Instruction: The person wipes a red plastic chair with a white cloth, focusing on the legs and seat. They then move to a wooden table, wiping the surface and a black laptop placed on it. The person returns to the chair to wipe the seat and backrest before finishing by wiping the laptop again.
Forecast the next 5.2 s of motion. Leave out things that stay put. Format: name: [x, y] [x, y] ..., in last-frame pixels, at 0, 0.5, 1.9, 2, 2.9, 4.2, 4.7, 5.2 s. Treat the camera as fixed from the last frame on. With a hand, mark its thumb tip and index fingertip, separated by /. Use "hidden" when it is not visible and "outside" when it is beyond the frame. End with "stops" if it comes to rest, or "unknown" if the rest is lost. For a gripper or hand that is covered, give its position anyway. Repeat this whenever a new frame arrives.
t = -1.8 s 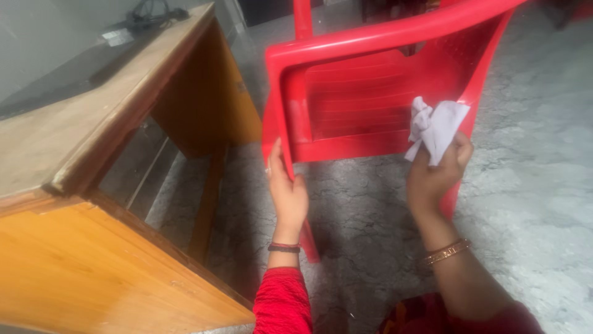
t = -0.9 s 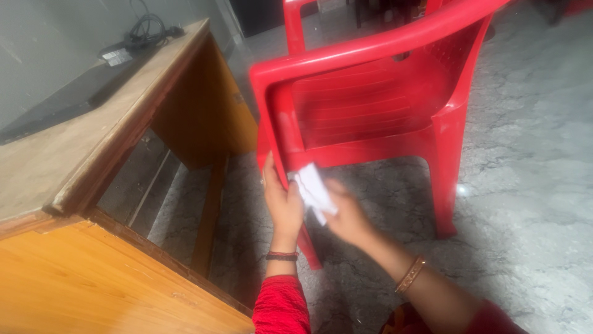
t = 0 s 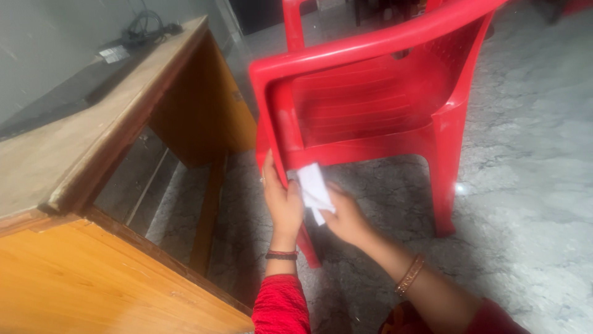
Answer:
white cloth: [314, 190] [312, 227] [313, 221] [313, 222] [313, 219] [316, 226] [313, 206] [314, 222]
right hand: [320, 206]/[311, 184] [330, 243]/[323, 240] [321, 233]/[315, 223] [324, 235]/[316, 227] [321, 230]/[313, 218] [319, 237]/[319, 231] [312, 217]/[308, 207] [321, 232]/[313, 224]

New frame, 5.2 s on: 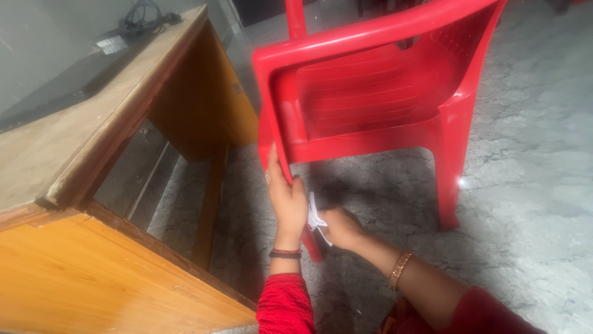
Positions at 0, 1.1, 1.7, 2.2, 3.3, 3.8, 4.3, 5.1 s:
white cloth: [316, 218] [317, 210] [317, 207] [317, 202] [318, 220] [317, 211] stops
right hand: [323, 228]/[315, 220] [318, 219]/[311, 211] [315, 216]/[312, 210] [318, 212]/[312, 200] [318, 228]/[317, 220] [315, 218]/[315, 214] stops

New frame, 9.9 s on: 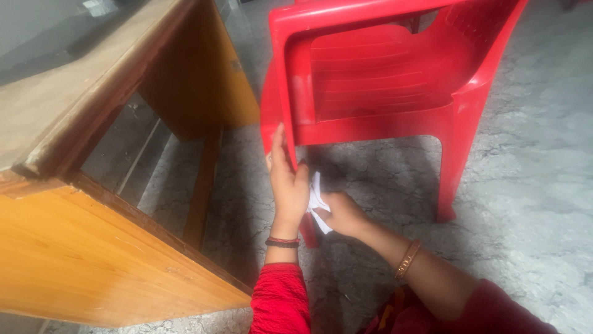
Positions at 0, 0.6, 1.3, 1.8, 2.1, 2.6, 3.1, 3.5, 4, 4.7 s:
white cloth: [318, 201] [319, 212] [317, 212] [317, 188] [316, 212] [316, 190] [316, 199] [312, 187] [312, 173] [308, 169]
left hand: [299, 168]/[280, 126] [299, 166]/[279, 125] [298, 168]/[279, 127] [300, 166]/[278, 126] [297, 170]/[277, 127] [308, 197]/[297, 177] [292, 221]/[282, 195] [294, 185]/[289, 162] [302, 175]/[290, 161] [297, 176]/[283, 165]
right hand: [314, 209]/[312, 202] [315, 217]/[312, 211] [314, 217]/[314, 211] [313, 198]/[309, 190] [316, 220]/[314, 214] [318, 203]/[312, 192] [315, 207]/[313, 201] [312, 199]/[308, 189] [317, 190]/[312, 175] [315, 191]/[310, 180]

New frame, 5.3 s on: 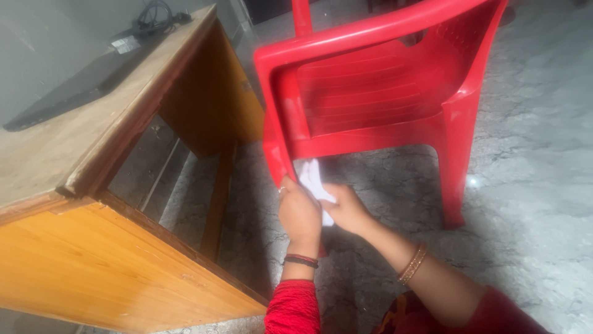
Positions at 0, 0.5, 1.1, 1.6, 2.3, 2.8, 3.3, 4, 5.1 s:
white cloth: [315, 187] [325, 220] [321, 212] [323, 202] [371, 147] outside outside outside [69, 112]
left hand: [303, 185]/[291, 177] [314, 183]/[290, 176] [311, 182]/[290, 176] [298, 135]/[278, 114] [262, 55]/[262, 36] [279, 63]/[272, 25] [278, 72]/[266, 23] [264, 78]/[252, 15] [74, 200]/outside
right hand: [323, 203]/[319, 196] [321, 219]/[321, 216] [316, 215]/[311, 210] [319, 205]/[315, 199] [366, 175]/[368, 160] [339, 8]/outside outside outside [57, 119]/[90, 113]

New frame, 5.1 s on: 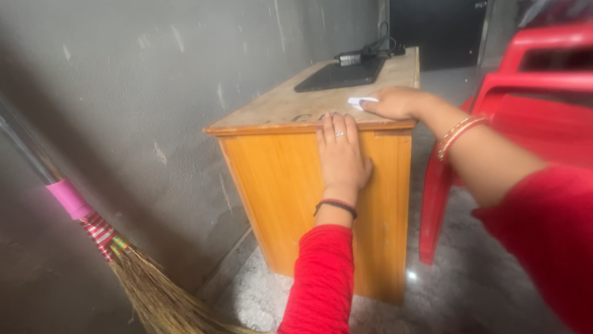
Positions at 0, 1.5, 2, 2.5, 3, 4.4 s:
white cloth: [362, 102] [384, 100] [383, 99] [380, 102] [378, 103] [357, 116]
left hand: [367, 158]/[346, 115] [355, 143]/[349, 114] [355, 147]/[349, 115] [355, 148]/[347, 117] [354, 151]/[346, 118] [350, 160]/[341, 131]
right hand: [363, 104]/[366, 106] [372, 123]/[369, 106] [373, 124]/[368, 107] [371, 126]/[365, 111] [368, 125]/[360, 112] [369, 125]/[356, 120]

